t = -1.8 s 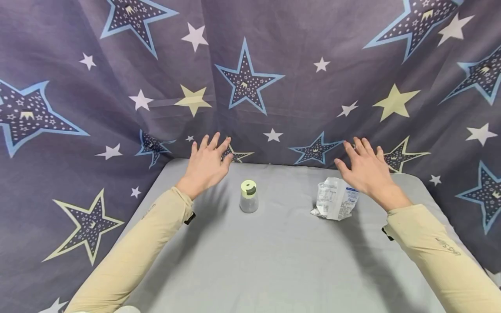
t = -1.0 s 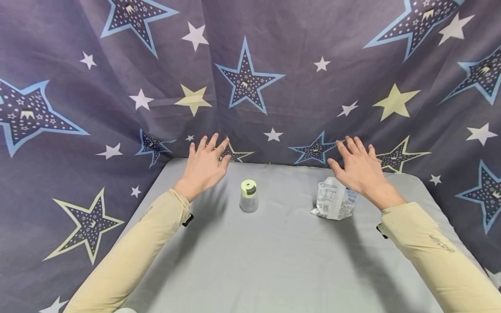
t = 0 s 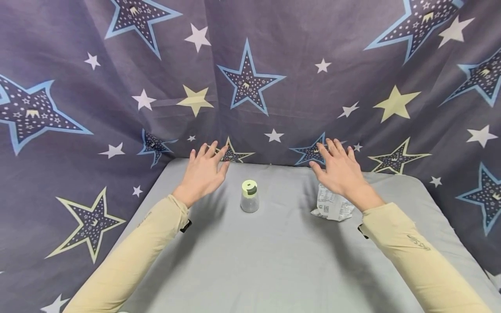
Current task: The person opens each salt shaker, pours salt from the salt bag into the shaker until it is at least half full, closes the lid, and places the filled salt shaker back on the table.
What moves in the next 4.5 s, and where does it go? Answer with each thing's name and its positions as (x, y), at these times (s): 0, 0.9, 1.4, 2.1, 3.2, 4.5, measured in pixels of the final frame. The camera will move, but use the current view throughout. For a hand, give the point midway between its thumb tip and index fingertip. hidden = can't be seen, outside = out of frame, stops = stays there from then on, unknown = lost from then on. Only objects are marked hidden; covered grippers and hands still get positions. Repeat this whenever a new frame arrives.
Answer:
left hand: (222, 154) (218, 163) (220, 167) (220, 175) (228, 188) (239, 198)

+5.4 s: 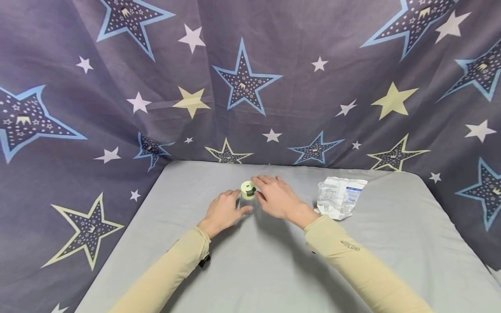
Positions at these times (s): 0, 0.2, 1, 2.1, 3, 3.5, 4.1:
clear salt shaker jar: (247, 203) (247, 203) (249, 203) (253, 203) (256, 212) stops
pale green shaker lid: (248, 189) (248, 189) (250, 189) (256, 192) (263, 202) stops
left hand: (240, 198) (242, 200) (245, 199) (249, 201) (252, 209) (258, 212) (259, 212)
right hand: (247, 184) (247, 184) (247, 187) (252, 190) (254, 199) (255, 200) (253, 204)

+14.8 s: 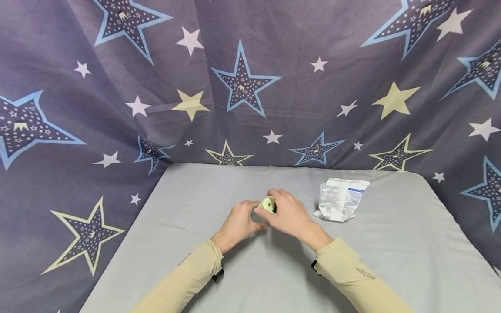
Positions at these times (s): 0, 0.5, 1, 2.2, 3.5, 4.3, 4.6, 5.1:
pale green shaker lid: (268, 205) (267, 207) (268, 205) (268, 208) (270, 208) (271, 210) (271, 212) (274, 218)
right hand: (255, 203) (256, 206) (257, 206) (258, 207) (259, 208) (260, 211) (260, 213) (264, 217)

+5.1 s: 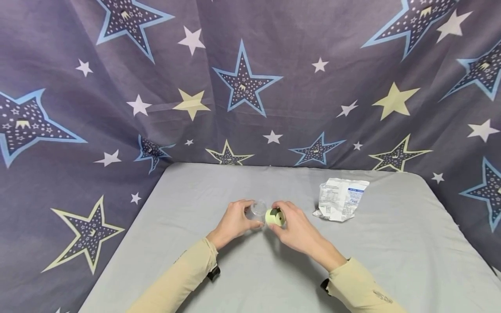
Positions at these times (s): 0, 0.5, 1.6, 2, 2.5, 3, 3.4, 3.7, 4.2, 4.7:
pale green shaker lid: (274, 217) (277, 222) (284, 228) (288, 230) (292, 235) (295, 240) (297, 244) (300, 247) (303, 252) (305, 257)
left hand: (254, 212) (254, 212) (251, 213) (251, 214) (250, 215) (249, 213) (250, 212) (248, 210) (239, 222) (240, 233)
right hand: (264, 217) (267, 221) (273, 227) (278, 229) (281, 233) (283, 237) (285, 241) (288, 245) (290, 249) (292, 254)

